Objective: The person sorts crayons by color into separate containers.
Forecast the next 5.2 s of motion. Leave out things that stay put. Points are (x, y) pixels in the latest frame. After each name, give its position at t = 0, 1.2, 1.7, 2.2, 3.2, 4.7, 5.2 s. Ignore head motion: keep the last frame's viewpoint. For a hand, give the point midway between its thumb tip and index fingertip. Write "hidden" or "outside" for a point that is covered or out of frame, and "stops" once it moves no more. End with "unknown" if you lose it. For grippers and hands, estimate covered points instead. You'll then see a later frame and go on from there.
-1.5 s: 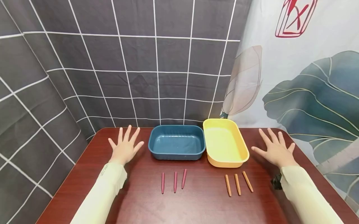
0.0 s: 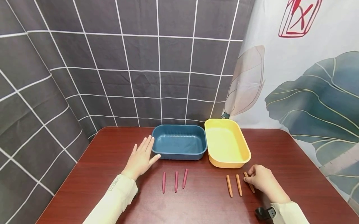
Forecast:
orange crayon: (249, 182) (250, 178) (249, 172) (241, 162) (221, 146) (212, 149) (210, 149)
right hand: (250, 179) (250, 174) (248, 167) (241, 156) (221, 141) (212, 148) (214, 144)

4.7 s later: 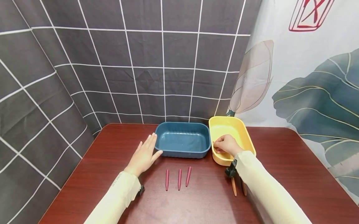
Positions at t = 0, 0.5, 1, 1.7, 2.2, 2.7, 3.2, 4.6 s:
orange crayon: (244, 187) (244, 187) (244, 187) (244, 187) (244, 187) (244, 187) (244, 185) (240, 179)
right hand: (216, 146) (219, 142) (228, 140) (240, 157) (241, 170) (246, 176) (245, 181) (240, 176)

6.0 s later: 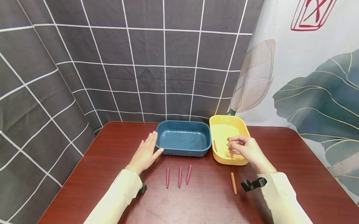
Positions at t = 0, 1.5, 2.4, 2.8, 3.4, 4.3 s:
right hand: (232, 142) (226, 146) (227, 144) (230, 141) (233, 154) (236, 177)

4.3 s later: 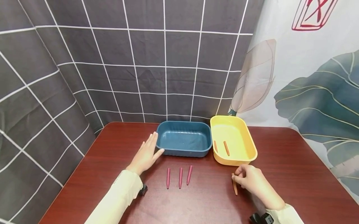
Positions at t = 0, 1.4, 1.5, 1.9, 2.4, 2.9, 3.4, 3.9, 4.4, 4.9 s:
orange crayon: (234, 184) (235, 178) (235, 178) (236, 180) (233, 173) (237, 158) (236, 146) (237, 147) (235, 147) (234, 146)
right hand: (237, 178) (237, 178) (237, 178) (235, 174) (234, 167) (237, 150) (236, 140) (237, 143) (239, 145) (238, 146)

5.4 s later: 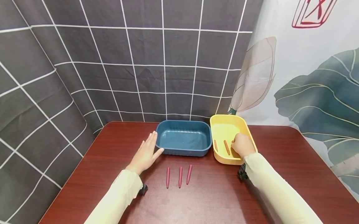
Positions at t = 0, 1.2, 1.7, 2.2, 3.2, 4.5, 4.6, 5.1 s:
dark pink crayon: (189, 174) (189, 174) (189, 174) (189, 174) (192, 174) (189, 165) (188, 162) (184, 146)
right hand: (237, 146) (220, 149) (206, 161) (196, 169) (195, 172) (190, 159) (189, 157) (185, 140)

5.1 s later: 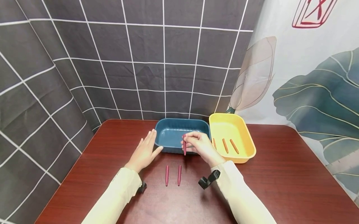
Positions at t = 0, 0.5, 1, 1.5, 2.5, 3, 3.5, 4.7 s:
dark pink crayon: (185, 145) (178, 137) (173, 137) (164, 139) stops
right hand: (185, 138) (179, 131) (175, 133) (173, 132) (181, 137) (182, 154) (183, 166) (184, 171)

